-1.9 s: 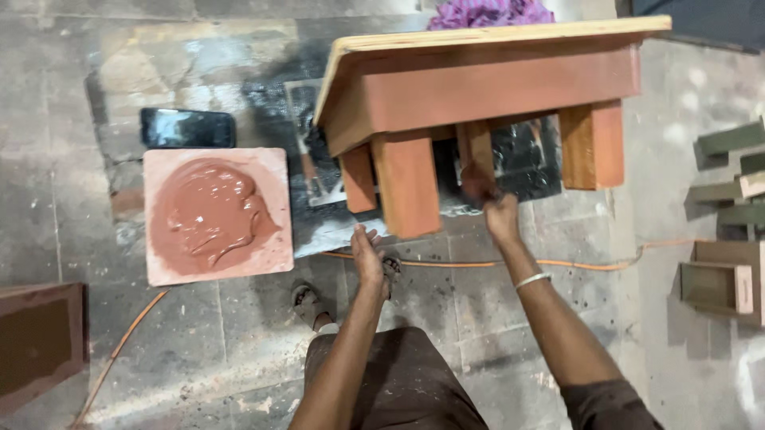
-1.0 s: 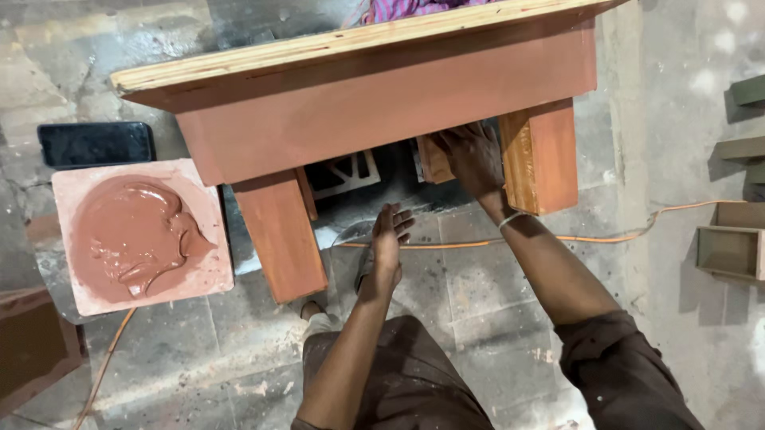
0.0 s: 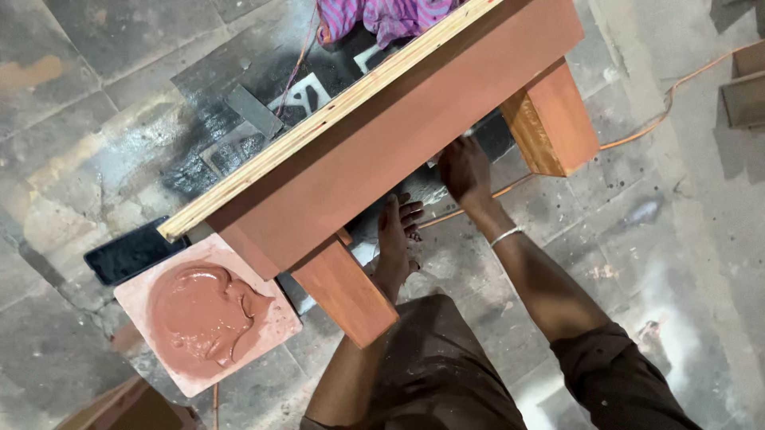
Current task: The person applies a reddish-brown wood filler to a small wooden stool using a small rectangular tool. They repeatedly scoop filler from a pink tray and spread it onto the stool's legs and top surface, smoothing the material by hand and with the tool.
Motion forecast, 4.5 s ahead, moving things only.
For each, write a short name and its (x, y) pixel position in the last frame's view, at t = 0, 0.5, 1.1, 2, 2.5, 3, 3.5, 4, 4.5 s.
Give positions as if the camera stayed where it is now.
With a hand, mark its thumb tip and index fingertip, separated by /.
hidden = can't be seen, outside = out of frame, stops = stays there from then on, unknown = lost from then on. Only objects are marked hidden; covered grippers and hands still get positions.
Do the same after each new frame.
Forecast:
small rectangular metal scraper coated with filler: hidden hidden hidden hidden hidden hidden hidden (413, 170) (391, 199)
left hand: (391, 196)/(409, 196) (386, 192)/(406, 192) (391, 200)/(409, 200) (392, 207)/(411, 210) (389, 209)/(411, 212) (382, 212)/(402, 215) (385, 211)/(404, 215) (401, 199)/(396, 187) (367, 211)/(369, 197)
right hand: (442, 153)/(437, 137) (421, 135)/(424, 124) (413, 132)/(418, 120) (412, 152)/(413, 132) (437, 141)/(437, 130) (422, 131)/(429, 124) (418, 132)/(414, 120) (438, 169)/(423, 162) (406, 115)/(399, 112)

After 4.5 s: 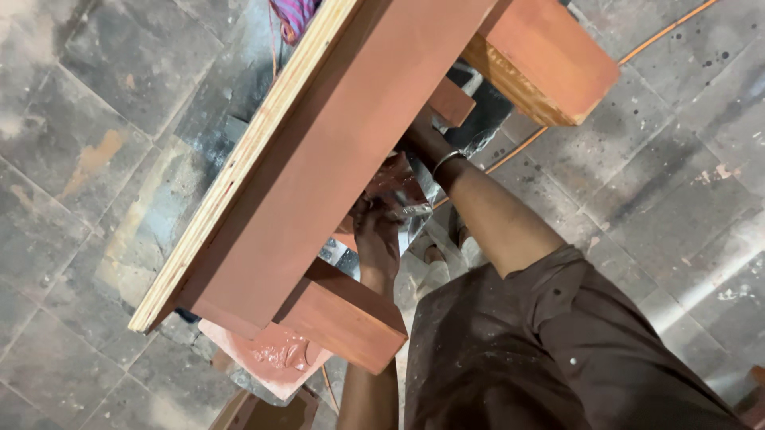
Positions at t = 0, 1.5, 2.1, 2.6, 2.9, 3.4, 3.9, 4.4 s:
small rectangular metal scraper coated with filler: (397, 189) (409, 225) (401, 218) (411, 220) (441, 228) (470, 236) (495, 252) (485, 223)
left hand: (376, 209)/(373, 195) (387, 219)/(400, 194) (382, 222)/(389, 213) (389, 223)/(394, 212) (424, 229)/(432, 225) (439, 229)/(456, 206) (464, 244)/(475, 219) (434, 238)/(446, 205)
right hand: (374, 99)/(371, 96) (453, 208)/(408, 203) (393, 128)/(381, 89) (446, 150)/(443, 104) (483, 206)/(480, 164) (550, 265)/(510, 242) (617, 260)/(550, 265) (633, 231)/(580, 216)

